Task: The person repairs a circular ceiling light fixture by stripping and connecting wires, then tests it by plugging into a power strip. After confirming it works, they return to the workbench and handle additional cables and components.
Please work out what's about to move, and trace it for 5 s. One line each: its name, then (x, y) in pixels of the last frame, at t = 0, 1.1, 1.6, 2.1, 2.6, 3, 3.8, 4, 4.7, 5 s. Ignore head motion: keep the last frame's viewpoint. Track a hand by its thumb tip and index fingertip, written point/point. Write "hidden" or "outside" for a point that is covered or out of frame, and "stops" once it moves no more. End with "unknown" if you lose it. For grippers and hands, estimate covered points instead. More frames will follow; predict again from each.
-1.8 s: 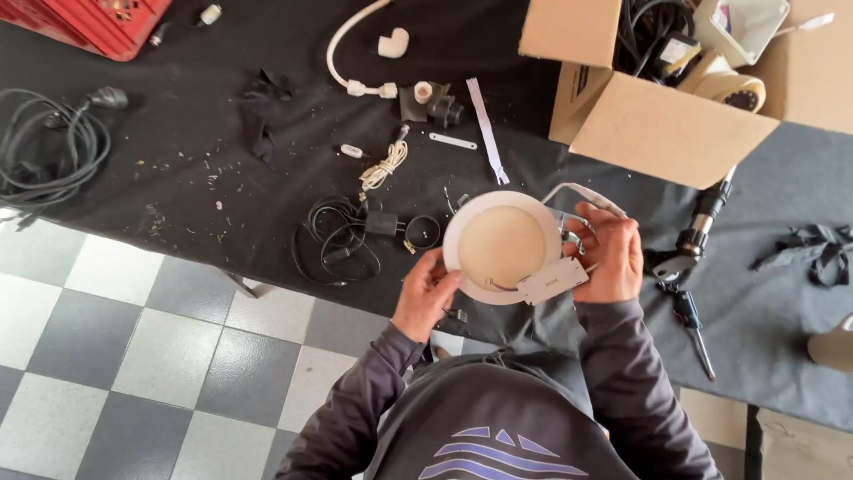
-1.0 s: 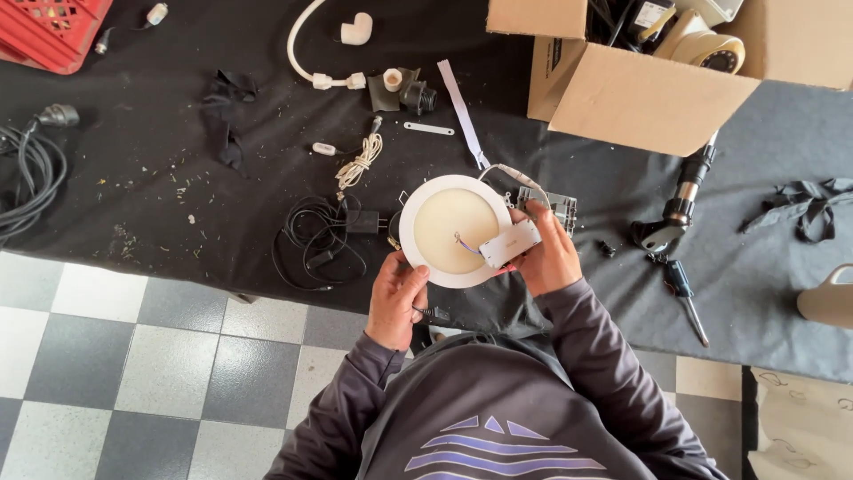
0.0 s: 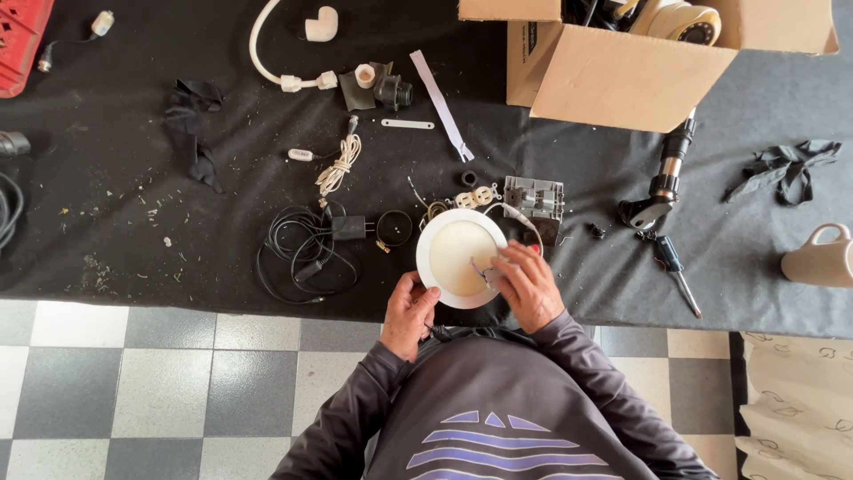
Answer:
white and blue LED driver box with wires: (503, 269) (526, 271) (520, 276) (524, 283) (522, 290) (518, 306) (513, 319) (512, 319) (504, 311) (500, 307)
short black cable with connector: hidden hidden (467, 299) (469, 314) (488, 326) hidden hidden hidden hidden hidden
left hand: (436, 288)/(433, 277) (503, 256)/(498, 252) (488, 254)/(488, 247) (480, 262)/(483, 267) (490, 285)/(492, 286) (500, 306)/(500, 301) (495, 334)/(487, 323) (486, 328)/(479, 319) (479, 307)/(476, 305) (483, 306)/(472, 309)
right hand: (494, 278)/(490, 259) (509, 261)/(499, 256) (497, 267)/(495, 261) (510, 277)/(499, 267) (514, 285)/(511, 272) (515, 297)/(515, 282) (496, 328)/(497, 306) (487, 324)/(488, 297) (495, 301)/(496, 271) (494, 302)/(498, 269)

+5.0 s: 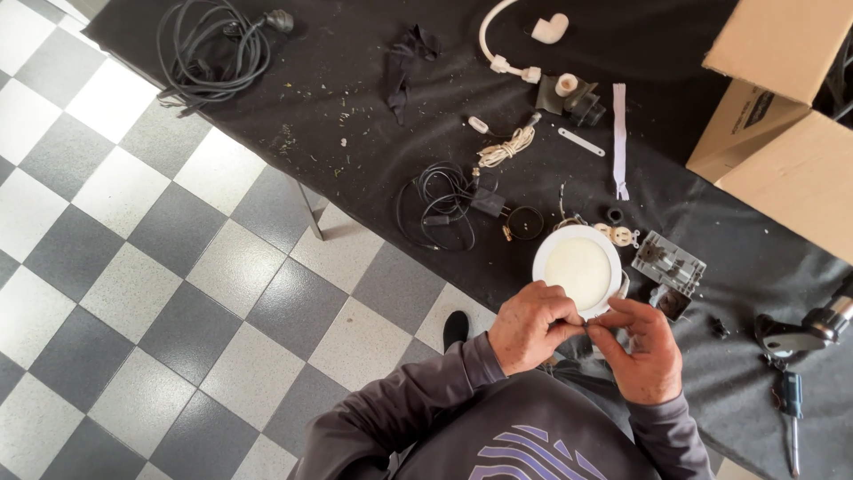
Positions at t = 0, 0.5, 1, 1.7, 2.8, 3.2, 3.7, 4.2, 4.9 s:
round white LED ceiling light: (577, 271) (577, 271) (577, 271) (577, 271) (577, 271) (568, 277) (576, 265) (572, 279) (345, 187)
white and blue LED driver box with wires: (600, 340) (598, 331) (598, 339) (600, 340) (611, 327) (650, 332) (665, 337) (673, 266) (481, 85)
short black cable with connector: hidden (598, 309) (601, 290) (604, 283) hidden hidden hidden (459, 82) hidden
left hand: (583, 330)/(571, 327) (569, 312)/(560, 315) (596, 315)/(607, 290) (601, 305)/(604, 303) (581, 269)/(576, 239) (539, 292)/(523, 292) (497, 190)/(491, 192) (540, 283)/(523, 273) (312, 195)/(331, 185)
right hand: (593, 333)/(615, 305) (610, 312)/(626, 291) (588, 324)/(609, 312) (593, 319)/(601, 310) (613, 295)/(619, 288) (691, 315)/(699, 312) (715, 329)/(722, 333) (735, 254)/(749, 261) outside/(561, 11)

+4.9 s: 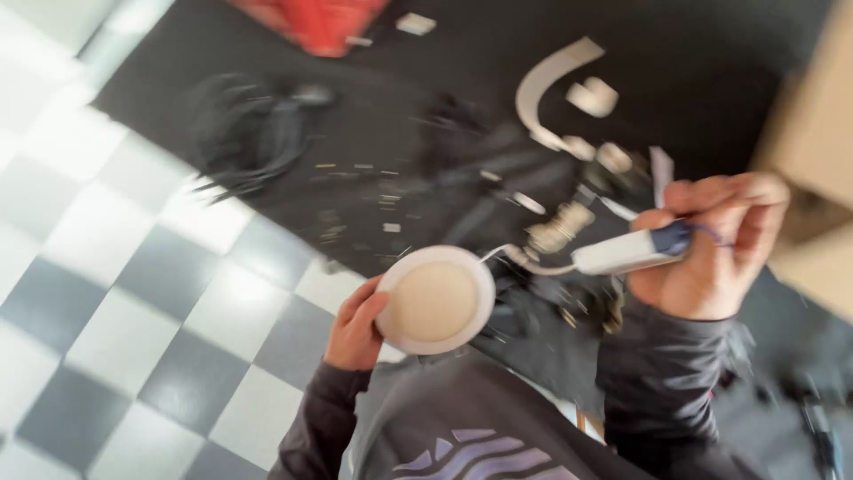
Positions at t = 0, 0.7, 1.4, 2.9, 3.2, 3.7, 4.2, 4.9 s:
round white LED ceiling light: (433, 300) outside outside hidden hidden hidden hidden outside
white and blue LED driver box with wires: (630, 249) outside outside outside outside hidden hidden hidden
left hand: (383, 294)/(397, 277) outside outside unknown
right hand: (729, 198)/(730, 196) outside outside unknown

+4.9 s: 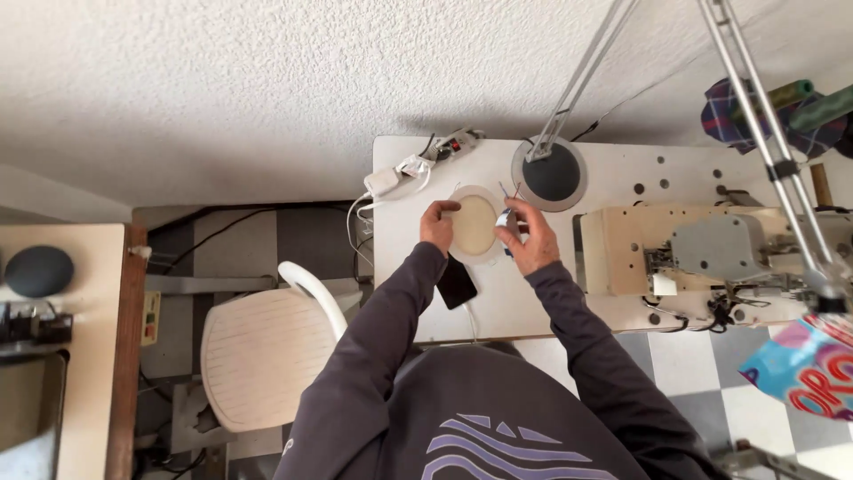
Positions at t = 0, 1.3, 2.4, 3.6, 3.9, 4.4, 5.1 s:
white and blue LED driver box with wires: (507, 223) (474, 211) (457, 217) (458, 224) (457, 225) (470, 221) (449, 185)
grey power strip: (433, 156) (427, 144) (430, 152) (431, 148) (433, 147) (433, 138) (422, 143)
black plug with cord: (429, 155) (429, 155) (403, 167) (405, 159) (409, 156) (415, 143) (418, 191)
left hand: (446, 222)/(458, 202) (409, 166)/(391, 171) (385, 186)/(397, 171) (405, 174)/(399, 164) (407, 174)/(401, 163) (408, 171)/(407, 159) (427, 214)/(409, 180)
right hand: (496, 227)/(510, 202) (460, 218)/(465, 193) (446, 226)/(445, 203) (447, 233)/(448, 210) (446, 234)/(448, 211) (456, 229)/(462, 203) (439, 189)/(432, 169)

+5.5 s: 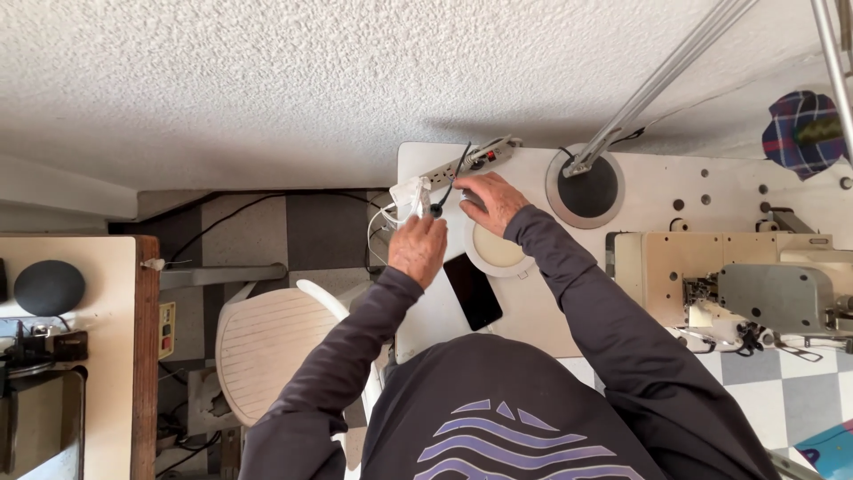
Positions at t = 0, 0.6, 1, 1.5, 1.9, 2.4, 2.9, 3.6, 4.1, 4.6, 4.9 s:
white and blue LED driver box with wires: (473, 199) (472, 194) (468, 193) (469, 190) (470, 188) (466, 186) (466, 186) (461, 184) (464, 185) (464, 184) (470, 192)
left hand: (443, 230)/(440, 225) (418, 196)/(417, 172) (420, 198)/(423, 171) (437, 200)/(427, 180) (429, 174)/(433, 170) (431, 179)/(437, 175) (430, 180)/(443, 180) (442, 210)/(419, 175) (428, 210)/(422, 186) (426, 209)/(425, 183) (433, 214)/(422, 174)
right hand: (463, 201)/(453, 184) (462, 202)/(455, 189) (457, 198)/(452, 189) (460, 189)/(451, 186) (460, 188)/(452, 188) (456, 185)/(453, 186) (453, 187)/(452, 182) (447, 188)/(449, 185) (451, 192)/(456, 186) (452, 193)/(453, 186) (457, 195)/(455, 185)

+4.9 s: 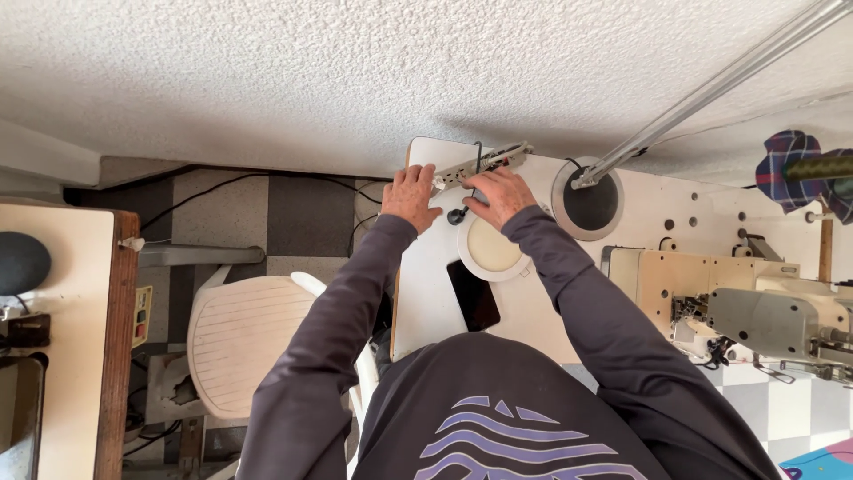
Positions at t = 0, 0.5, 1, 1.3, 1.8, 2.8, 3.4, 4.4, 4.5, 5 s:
white and blue LED driver box with wires: (481, 195) (499, 230) (527, 249) (527, 252) (523, 253) (519, 256) (519, 260) stops
left hand: (439, 213)/(432, 171) (479, 207)/(480, 200) (493, 220)/(498, 223) (493, 222)/(496, 228) (494, 225)/(491, 229) (484, 231)/(481, 236) (494, 243)/(487, 232) (489, 246)/(487, 241) (485, 249)/(485, 242) (492, 247)/(487, 239)
right hand: (467, 197)/(466, 186) (486, 234)/(488, 216) (506, 240)/(514, 233) (507, 243)/(514, 238) (502, 245)/(509, 238) (501, 244)/(507, 237) (498, 254)/(502, 239) (495, 260)/(497, 251) stops

